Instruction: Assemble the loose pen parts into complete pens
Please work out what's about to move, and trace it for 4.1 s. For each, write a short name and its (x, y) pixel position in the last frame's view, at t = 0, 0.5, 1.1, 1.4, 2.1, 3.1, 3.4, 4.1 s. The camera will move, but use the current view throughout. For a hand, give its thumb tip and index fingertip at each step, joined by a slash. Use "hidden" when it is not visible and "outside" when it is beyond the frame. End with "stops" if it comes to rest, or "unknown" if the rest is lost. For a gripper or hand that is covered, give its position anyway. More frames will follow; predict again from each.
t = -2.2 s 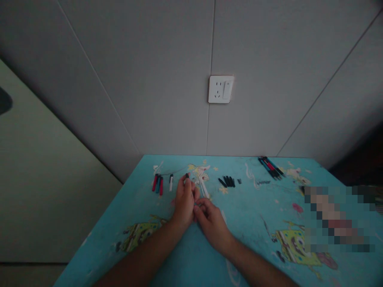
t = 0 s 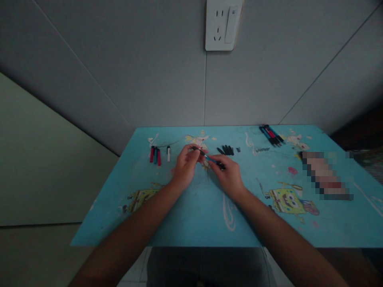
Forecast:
blue pen barrel with black grip: (214, 162) (215, 161) (214, 161) (216, 161) (219, 166) (231, 145) (234, 146) (233, 151)
black pen clicker top: (199, 151) (198, 150) (199, 152) (201, 153) (182, 142) (188, 143) (188, 144) (203, 154)
left hand: (199, 152)/(199, 149) (199, 152)/(199, 149) (201, 153)/(204, 151) (203, 154)/(206, 152) (187, 143)/(188, 141) (191, 146)/(194, 142) (192, 147)/(195, 143) (205, 156)/(209, 156)
right hand: (212, 162)/(208, 158) (212, 163)/(208, 159) (212, 163)/(209, 158) (214, 161)/(211, 157) (220, 170)/(210, 164) (236, 149)/(238, 146) (242, 144)/(242, 141) (231, 152)/(230, 149)

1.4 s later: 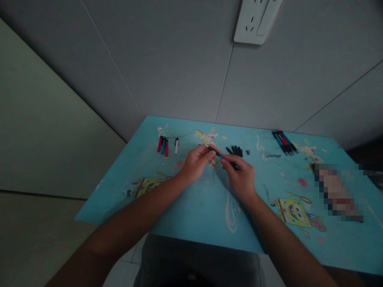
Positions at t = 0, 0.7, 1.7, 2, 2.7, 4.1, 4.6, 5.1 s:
blue pen barrel with black grip: (226, 160) (227, 166) (244, 147) (246, 147) (245, 153) hidden (244, 159) (258, 150)
black pen clicker top: (212, 150) (194, 136) (199, 138) (200, 139) (213, 151) stops
left hand: (214, 151)/(217, 150) (199, 138)/(200, 136) (202, 141)/(205, 138) (203, 142)/(206, 139) (216, 154)/(219, 154) stops
right hand: (224, 161)/(221, 156) (227, 170)/(218, 162) (249, 151)/(250, 148) (256, 147)/(255, 144) (244, 153)/(243, 150) (230, 158)/(229, 160) (250, 147)/(248, 142) (262, 146)/(260, 146)

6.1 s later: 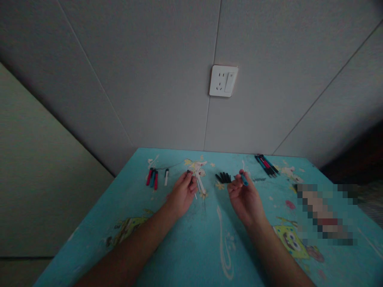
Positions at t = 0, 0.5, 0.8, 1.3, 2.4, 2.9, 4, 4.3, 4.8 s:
blue pen barrel with black grip: (244, 179) (222, 183) (209, 190) (206, 189) (226, 202) (225, 209) (223, 211) (216, 202) (244, 202)
black pen clicker top: (189, 172) (187, 172) (175, 175) hidden hidden (205, 211) (199, 216) (192, 206) (185, 189)
thin white pen refill: (195, 194) (193, 190) (192, 187) (190, 186) (215, 187) (216, 191) hidden hidden hidden
left hand: (193, 175)/(193, 175) (192, 175)/(192, 175) (173, 169)/(178, 174) (172, 168)/(177, 172) (218, 212)/(223, 193) (219, 213)/(227, 201) (216, 213)/(224, 204) (210, 205)/(215, 196) (195, 184)/(202, 180)
right hand: (246, 174)/(242, 171) (229, 179)/(228, 178) (216, 185)/(214, 182) (214, 185)/(212, 183) (222, 196)/(219, 183) (221, 199)/(218, 189) (218, 200)/(211, 196) (206, 206)/(207, 191) (224, 201)/(220, 195)

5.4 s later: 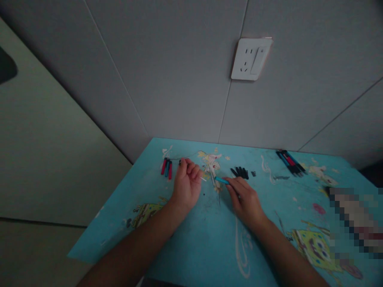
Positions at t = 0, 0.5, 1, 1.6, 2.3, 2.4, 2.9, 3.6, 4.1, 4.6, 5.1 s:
blue pen barrel with black grip: (224, 182) (215, 188) (219, 188) (220, 188) (218, 187) (218, 191) (211, 193) (208, 197) (215, 189) (214, 184) (205, 210)
black pen clicker top: (180, 163) (188, 167) (205, 177) (207, 180) (209, 179) (209, 179) (203, 178) (201, 178) (199, 174) (201, 168) (180, 191)
left hand: (184, 158)/(189, 163) (191, 161)/(200, 168) (200, 166)/(212, 173) (203, 171)/(214, 183) (202, 169)/(212, 179) (203, 168)/(211, 179) (198, 165)/(204, 177) (198, 163)/(204, 176) (200, 173)/(209, 180) (204, 168)/(207, 171) (182, 200)/(188, 200)
right hand: (229, 188)/(222, 179) (219, 194)/(213, 185) (222, 195)/(217, 185) (223, 193)/(217, 189) (224, 187)/(216, 194) (225, 186)/(213, 198) (218, 222)/(209, 203) (215, 222)/(202, 206) (223, 200)/(216, 185) (223, 193)/(216, 183) (214, 216)/(209, 219)

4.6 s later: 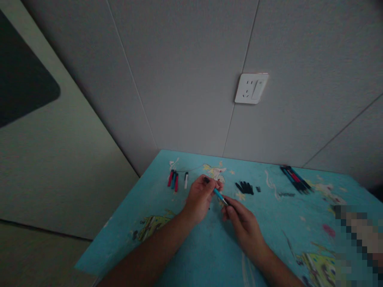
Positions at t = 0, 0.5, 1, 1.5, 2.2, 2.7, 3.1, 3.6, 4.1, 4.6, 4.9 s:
blue pen barrel with black grip: (221, 199) (213, 224) (222, 204) (220, 211) (220, 213) (225, 193) (233, 201) (234, 201) (233, 197) (234, 192) (233, 192)
black pen clicker top: (209, 182) (191, 203) (217, 181) (209, 190) (220, 188) (217, 198) (215, 205) (218, 202) (214, 195) (212, 191) hidden
left hand: (212, 182)/(214, 185) (194, 211)/(197, 213) (220, 190)/(219, 187) (219, 190)/(221, 185) (225, 196)/(231, 192) (222, 198)/(228, 191) (229, 206)/(235, 200) (214, 198)/(230, 202) (207, 188)/(226, 194) (211, 187)/(224, 190) (218, 190)/(223, 193)
right hand: (230, 209)/(222, 198) (222, 231)/(216, 234) (223, 215)/(220, 211) (218, 220)/(220, 221) (219, 221)/(216, 226) (277, 188)/(275, 185) (247, 198)/(243, 195) (248, 200)/(245, 198) (258, 192)/(252, 186) (283, 195)/(281, 193) (276, 187)/(272, 185)

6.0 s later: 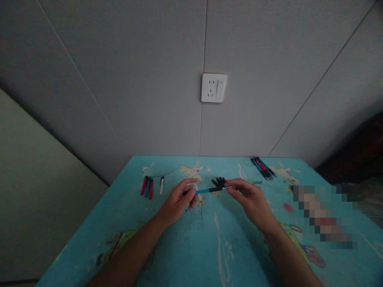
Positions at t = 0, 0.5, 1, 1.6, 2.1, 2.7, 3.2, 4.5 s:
blue pen barrel with black grip: (208, 191) (208, 191) (208, 192) (204, 189) (192, 194) (192, 203) (209, 224) (231, 212)
black pen clicker top: hidden (188, 191) (188, 191) (184, 187) (182, 176) (189, 180) (205, 199) (250, 195)
small grey pen tip: (227, 187) (225, 191) (224, 192) (221, 191) (200, 209) (194, 222) (211, 248) hidden
left hand: (194, 191)/(198, 184) (196, 191)/(195, 191) (196, 194)/(196, 192) (192, 190)/(193, 188) (186, 181)/(180, 169) (190, 185)/(189, 173) (205, 201)/(208, 190) (222, 225)/(224, 236)
right hand: (230, 190)/(226, 185) (227, 187)/(223, 199) (225, 189)/(222, 202) (224, 190)/(218, 202) (200, 214)/(201, 219) (207, 202)/(201, 196) (209, 197)/(199, 196) (253, 190)/(250, 206)

